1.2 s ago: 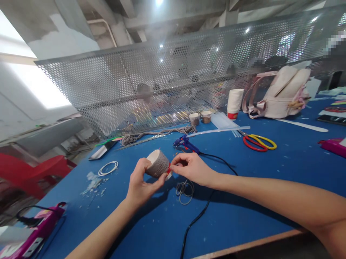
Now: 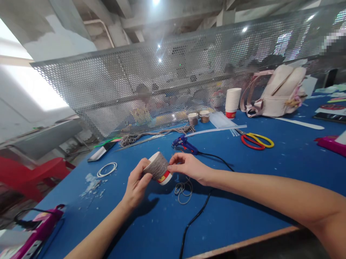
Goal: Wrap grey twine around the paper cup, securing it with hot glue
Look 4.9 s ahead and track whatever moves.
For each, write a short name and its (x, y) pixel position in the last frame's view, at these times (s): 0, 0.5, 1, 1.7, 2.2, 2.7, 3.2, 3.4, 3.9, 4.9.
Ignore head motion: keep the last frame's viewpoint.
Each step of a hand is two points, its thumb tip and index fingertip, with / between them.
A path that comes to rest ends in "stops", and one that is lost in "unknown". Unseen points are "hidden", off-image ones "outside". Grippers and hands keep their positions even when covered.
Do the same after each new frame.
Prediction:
twine-wrapped paper cup: (159, 168) (162, 169) (165, 164) (159, 160) (157, 160) (147, 155) (149, 155) (152, 156) (156, 159) (159, 161)
blue hot glue gun: (184, 144) (184, 144) (184, 144) (184, 144) (184, 144) (184, 144) (183, 142) (183, 141) (186, 158) (184, 168)
grey twine strand: (183, 190) (183, 192) (182, 192) (174, 183) (164, 187) (178, 192) stops
left hand: (150, 172)/(151, 176) (149, 161)/(155, 162) (167, 172)/(165, 156) (159, 167)/(155, 153) (158, 166)/(151, 153) (150, 159)/(140, 149) (152, 160)/(144, 149) (154, 161)/(147, 149) (158, 164)/(152, 152) (161, 166)/(155, 153)
right hand: (166, 169)/(171, 166) (166, 173)/(165, 165) (168, 172)/(169, 162) (171, 179)/(168, 181) (167, 211)/(171, 200) (181, 183)/(178, 174) (184, 148)/(184, 143) (184, 148)/(184, 148) (182, 168)/(186, 169) (180, 173)/(186, 178)

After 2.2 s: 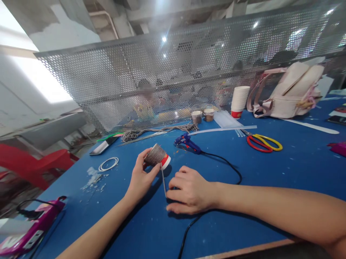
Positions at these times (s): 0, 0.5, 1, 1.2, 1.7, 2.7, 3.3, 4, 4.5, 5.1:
twine-wrapped paper cup: (158, 157) (148, 152) (150, 152) (153, 153) (157, 156) stops
blue hot glue gun: (187, 142) (187, 142) (185, 140) (185, 140) (188, 157) (186, 167) (186, 167) (187, 164) stops
grey twine strand: (164, 186) (179, 191) stops
left hand: (159, 163)/(152, 150) (151, 156)/(142, 145) (153, 157)/(145, 145) (155, 158)/(148, 146) (159, 162)/(154, 149) (162, 164)/(157, 150) (162, 164)/(156, 150) (160, 165)/(155, 151) stops
right hand: (166, 210)/(170, 198) (182, 182)/(179, 173) (186, 146)/(186, 141) (186, 146)/(186, 146) (183, 167)/(187, 168) (181, 172)/(187, 177) (182, 172)/(188, 178) (183, 169)/(191, 178) (183, 167)/(190, 176) (183, 167)/(189, 176)

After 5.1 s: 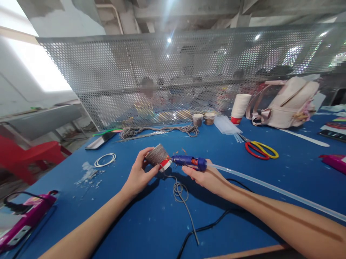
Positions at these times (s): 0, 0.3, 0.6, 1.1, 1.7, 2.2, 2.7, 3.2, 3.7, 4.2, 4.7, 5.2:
blue hot glue gun: (189, 163) (188, 164) (190, 162) (188, 162) (189, 161) (189, 160) (189, 157) (189, 157) (189, 158) (191, 153) (184, 140) (187, 142)
right hand: (183, 168)/(188, 177) (182, 170)/(191, 179) (182, 168)/(183, 175) (182, 168)/(186, 177) (182, 167)/(188, 175) (182, 165)/(190, 173) (182, 163)/(190, 172) (182, 162)/(191, 171) (182, 164)/(191, 172) (185, 157)/(193, 167) (181, 145)/(184, 148) (190, 150)/(196, 147)

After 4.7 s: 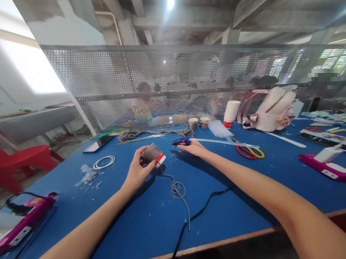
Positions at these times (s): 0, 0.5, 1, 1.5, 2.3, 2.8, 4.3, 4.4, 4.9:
twine-wrapped paper cup: (153, 155) (156, 154) (162, 157) (164, 161) (165, 166) stops
grey twine strand: (177, 189) (177, 189) (178, 194) (183, 190) (183, 189) (183, 189) (184, 186) stops
left hand: (155, 160)/(149, 148) (157, 161)/(152, 147) (161, 166)/(160, 151) (167, 169)/(164, 154) (168, 171)/(166, 157) (167, 170)/(165, 157) (163, 166)/(163, 156) stops
right hand: (178, 147)/(181, 150) (187, 152)/(192, 149) (162, 177)/(164, 171) (172, 170)/(172, 171) (173, 169)/(175, 170) (174, 169)/(175, 170) (173, 165)/(174, 169) stops

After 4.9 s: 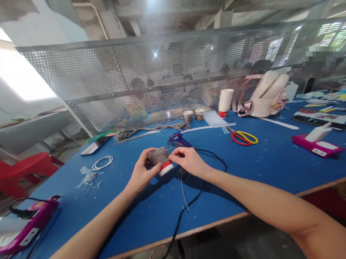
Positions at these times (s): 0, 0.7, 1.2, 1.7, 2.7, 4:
grey twine strand: (183, 176) (182, 175) (182, 176) (181, 183) (182, 187) (184, 174)
left hand: (162, 162)/(158, 151) (161, 161)/(156, 150) (151, 158)/(151, 150) (152, 160)/(156, 149) (160, 165)/(159, 153) (163, 164)/(158, 151)
right hand: (169, 157)/(170, 161) (168, 158)/(171, 160) (168, 156)/(172, 157) (162, 176)/(161, 156) (166, 170)/(164, 152) (167, 160)/(165, 152)

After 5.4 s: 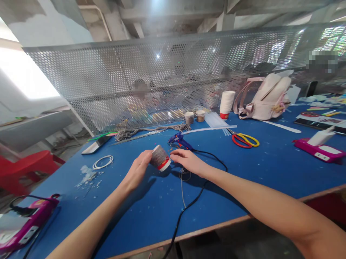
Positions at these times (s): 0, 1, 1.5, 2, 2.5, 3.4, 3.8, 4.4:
twine-wrapped paper cup: (161, 158) (152, 159) (152, 159) (152, 159) (150, 153) (154, 154) (155, 156) (155, 159)
blue hot glue gun: (180, 141) (180, 141) (180, 141) (180, 141) (180, 141) (177, 139) (178, 140) (185, 152)
grey twine strand: (184, 175) (182, 178) (185, 173) (185, 173) (182, 185) (182, 174) stops
left hand: (151, 153)/(159, 156) (129, 165)/(131, 166) (123, 179)/(114, 193) (101, 172)/(109, 162) (160, 162)/(164, 156) (148, 159)/(149, 154) (150, 158)/(151, 155) (146, 153)/(148, 155)
right hand: (169, 157)/(168, 158) (171, 164)/(168, 167) (145, 196)/(152, 194) (111, 211)/(118, 208) (169, 165)/(168, 165) (176, 145)/(178, 147) (176, 144)/(177, 142) (185, 156)/(185, 155)

